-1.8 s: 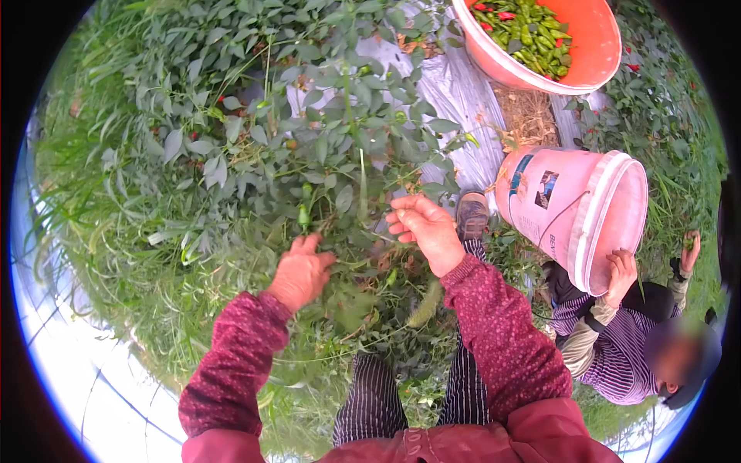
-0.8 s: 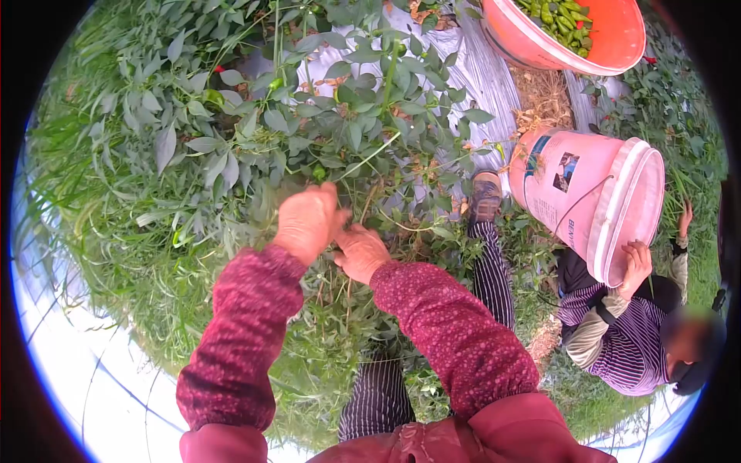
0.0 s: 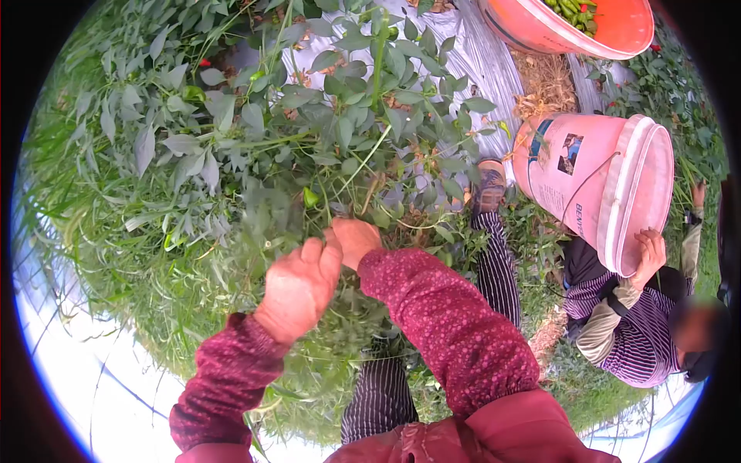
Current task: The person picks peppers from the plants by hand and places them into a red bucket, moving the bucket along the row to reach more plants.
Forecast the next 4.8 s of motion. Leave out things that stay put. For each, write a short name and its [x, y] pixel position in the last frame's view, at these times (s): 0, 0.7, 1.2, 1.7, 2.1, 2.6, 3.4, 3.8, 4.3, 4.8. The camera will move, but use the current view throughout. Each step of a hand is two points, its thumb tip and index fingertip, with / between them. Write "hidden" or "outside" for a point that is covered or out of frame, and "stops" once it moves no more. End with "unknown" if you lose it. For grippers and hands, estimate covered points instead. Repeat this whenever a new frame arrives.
left hand: [319, 266]/[327, 254] [333, 257]/[338, 245] [312, 160]/[319, 150] [324, 176]/[325, 156] [331, 206]/[339, 189] [321, 213]/[327, 199] [321, 219]/[327, 203] [326, 228]/[335, 201] [324, 222]/[333, 193] [336, 192]/[345, 177]
right hand: [327, 232]/[337, 235] [331, 249]/[341, 246] [326, 248]/[336, 245] [325, 247]/[337, 245] [325, 251]/[337, 244] [341, 172]/[334, 163] [340, 176]/[343, 168] [341, 177]/[341, 171] [351, 180]/[348, 166] [346, 191]/[359, 166]

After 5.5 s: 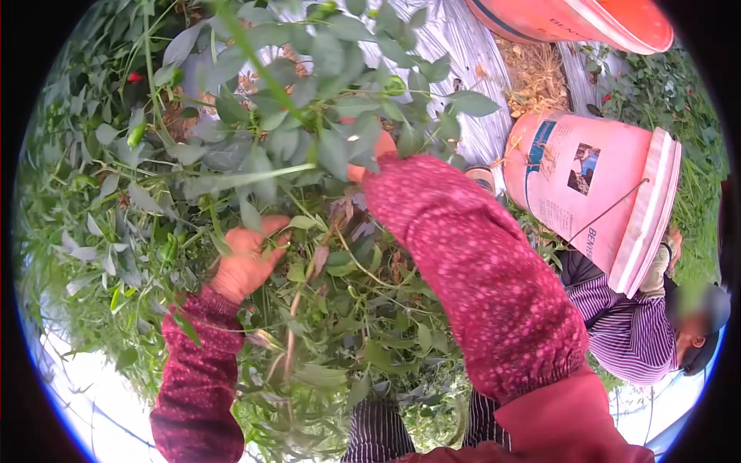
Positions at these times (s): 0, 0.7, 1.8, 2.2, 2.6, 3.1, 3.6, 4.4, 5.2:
pepper plant branch: [307, 133] [307, 133] [323, 123] [322, 129] [329, 146] [324, 182] [284, 225] [296, 241] [315, 230]
handful of green peppers: hidden [392, 42] [392, 42] [390, 139] [382, 275] outside hidden hidden hidden
left hand: [284, 242]/[284, 223] [272, 158]/[254, 102] [280, 166]/[276, 150] [287, 180]/[283, 157] [351, 184]/[356, 200] [321, 259]/[324, 254] [289, 315]/[280, 291] [313, 338]/[319, 304] [296, 299]/[307, 278]
right hand: [343, 157]/[338, 149] [329, 185]/[337, 158] [474, 67]/[463, 69] [374, 168]/[379, 147] [374, 289]/[370, 250] [357, 462]/[355, 445] [370, 276]/[358, 251] [400, 356]/[400, 330] [413, 369]/[386, 342]

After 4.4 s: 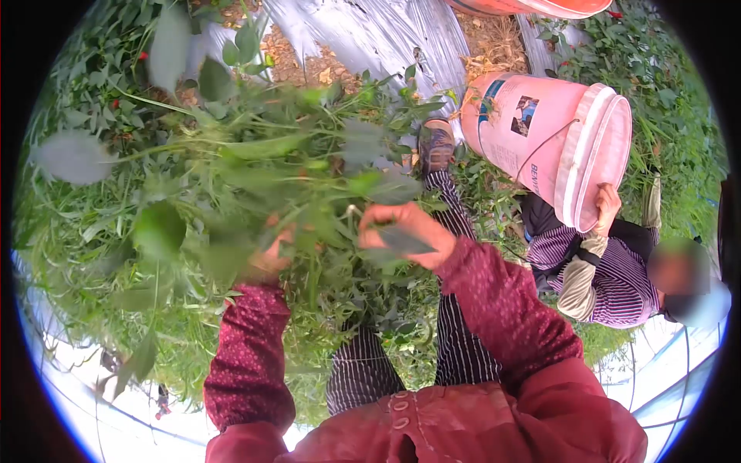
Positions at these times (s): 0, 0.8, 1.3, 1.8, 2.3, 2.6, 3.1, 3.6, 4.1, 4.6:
pepper plant branch: [284, 179] [300, 169] [306, 181] [294, 171] [309, 159] [303, 163] [299, 178] [288, 191] [290, 192] [272, 201]
handful of green peppers: hidden hidden hidden [432, 197] [475, 136] [506, 90] [555, 11] hidden hidden hidden
left hand: [297, 244]/[302, 221] [284, 217]/[293, 203] [305, 246]/[314, 234] [308, 223]/[315, 218] [319, 214]/[324, 200] [328, 229]/[329, 216] [279, 235]/[299, 226] [275, 233]/[287, 225] [283, 249]/[292, 230] [266, 240]/[284, 236]
right hand: [361, 241]/[362, 227] [375, 263]/[354, 243] [373, 304]/[371, 305] [415, 178]/[408, 167] [342, 227]/[354, 223] [354, 241]/[354, 229] outside [396, 53]/[383, 50] [373, 157]/[365, 146] [376, 158]/[361, 148]

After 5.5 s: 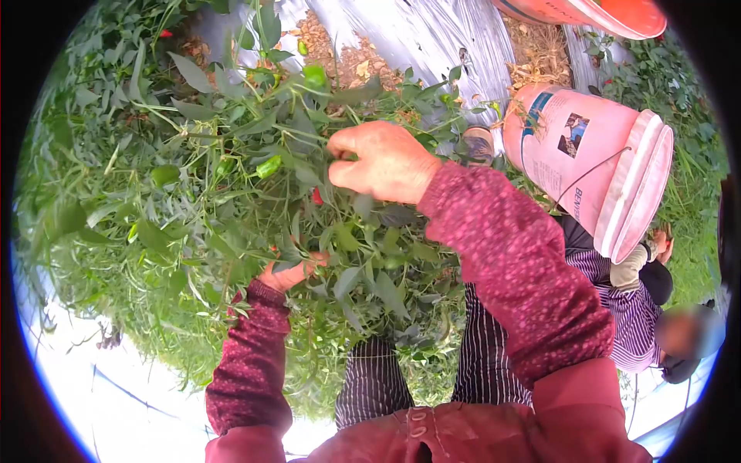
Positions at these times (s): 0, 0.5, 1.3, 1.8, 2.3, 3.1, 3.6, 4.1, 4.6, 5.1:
pepper plant branch: [295, 191] [301, 191] [307, 193] [309, 182] [315, 156] [353, 168] [451, 165] [484, 169] [385, 186] [431, 88]
few green peppers: hidden [402, 212] hidden hidden hidden hidden hidden hidden hidden [417, 156]
left hand: [316, 261]/[326, 243] [307, 249]/[323, 250] [329, 247]/[336, 242] [362, 261]/[361, 249] [309, 222]/[305, 190] [283, 147]/[290, 124] [447, 79]/[452, 76] [452, 105]/[460, 101] [526, 84]/[518, 81] unknown
right hand: [334, 177]/[341, 165] [385, 205]/[373, 201] [367, 265]/[374, 245] [331, 241]/[327, 219] [349, 211]/[331, 203] [317, 265]/[313, 252] [600, 190]/[598, 174] [571, 191]/[563, 181] [328, 247]/[328, 246] [424, 130]/[397, 107]

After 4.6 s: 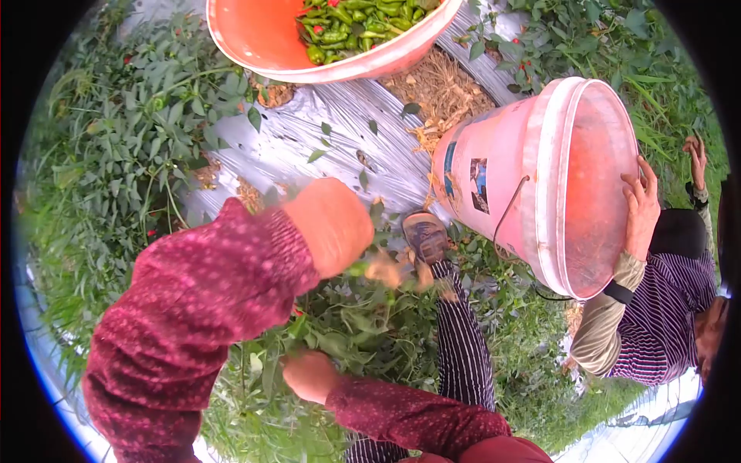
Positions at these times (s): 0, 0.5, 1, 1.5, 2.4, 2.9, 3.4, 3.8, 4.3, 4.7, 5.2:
pepper plant branch: [324, 318] [270, 279] [257, 309] [269, 303] [251, 233] [205, 302] [200, 316] [204, 338] [225, 310] [230, 307] [224, 297]
few green peppers: hidden [279, 328] [280, 320] [276, 302] [267, 254] hidden hidden hidden hidden hidden hidden
left hand: [330, 230]/[327, 228] [242, 50]/[257, 61] [265, 254]/[269, 221] [248, 281]/[247, 276] [278, 250]/[270, 206] [175, 272]/[173, 260] [280, 390]/[275, 370] [375, 394]/[379, 379] [365, 389]/[370, 374] [265, 370]/[253, 356] [276, 367]/[269, 359]
right hand: [289, 375]/[292, 373] [271, 315]/[259, 300] [271, 309]/[264, 285] [260, 328]/[253, 312] [343, 259]/[283, 236] [253, 321]/[244, 297] [249, 355]/[232, 343] [251, 352]/[238, 345] [296, 370]/[289, 358] [300, 366]/[299, 361] [309, 364]/[310, 358]

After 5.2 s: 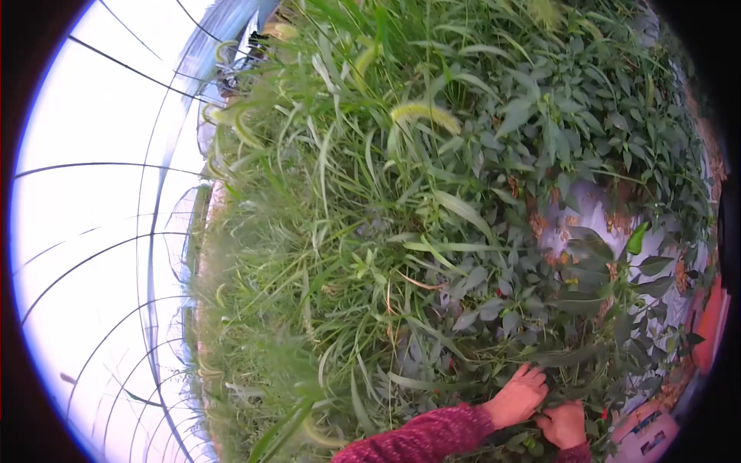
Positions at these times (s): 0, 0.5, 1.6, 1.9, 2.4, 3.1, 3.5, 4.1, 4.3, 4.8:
pepper plant branch: [591, 318] [584, 361] [567, 362] [566, 366] [562, 364] [554, 366] stops
small red pepper: hidden hidden hidden hidden [450, 361] [450, 361] [450, 361] [450, 361] [451, 372] [454, 402]
left hand: [531, 399]/[537, 387] [507, 444]/[509, 437] [487, 346]/[491, 339] [473, 334]/[479, 323] [437, 368]/[437, 345] [441, 401]/[439, 388] [468, 427]/[473, 409] [445, 363]/[445, 356] [450, 364]/[446, 361] [453, 403]/[454, 396]
right hand: [539, 423]/[544, 420] [542, 421]/[543, 415] [515, 422]/[510, 409] [513, 422]/[510, 409] [510, 420]/[512, 412] [497, 414]/[494, 399] [477, 429]/[469, 405] [479, 432]/[475, 420] [479, 437]/[474, 421] [475, 431]/[470, 412]

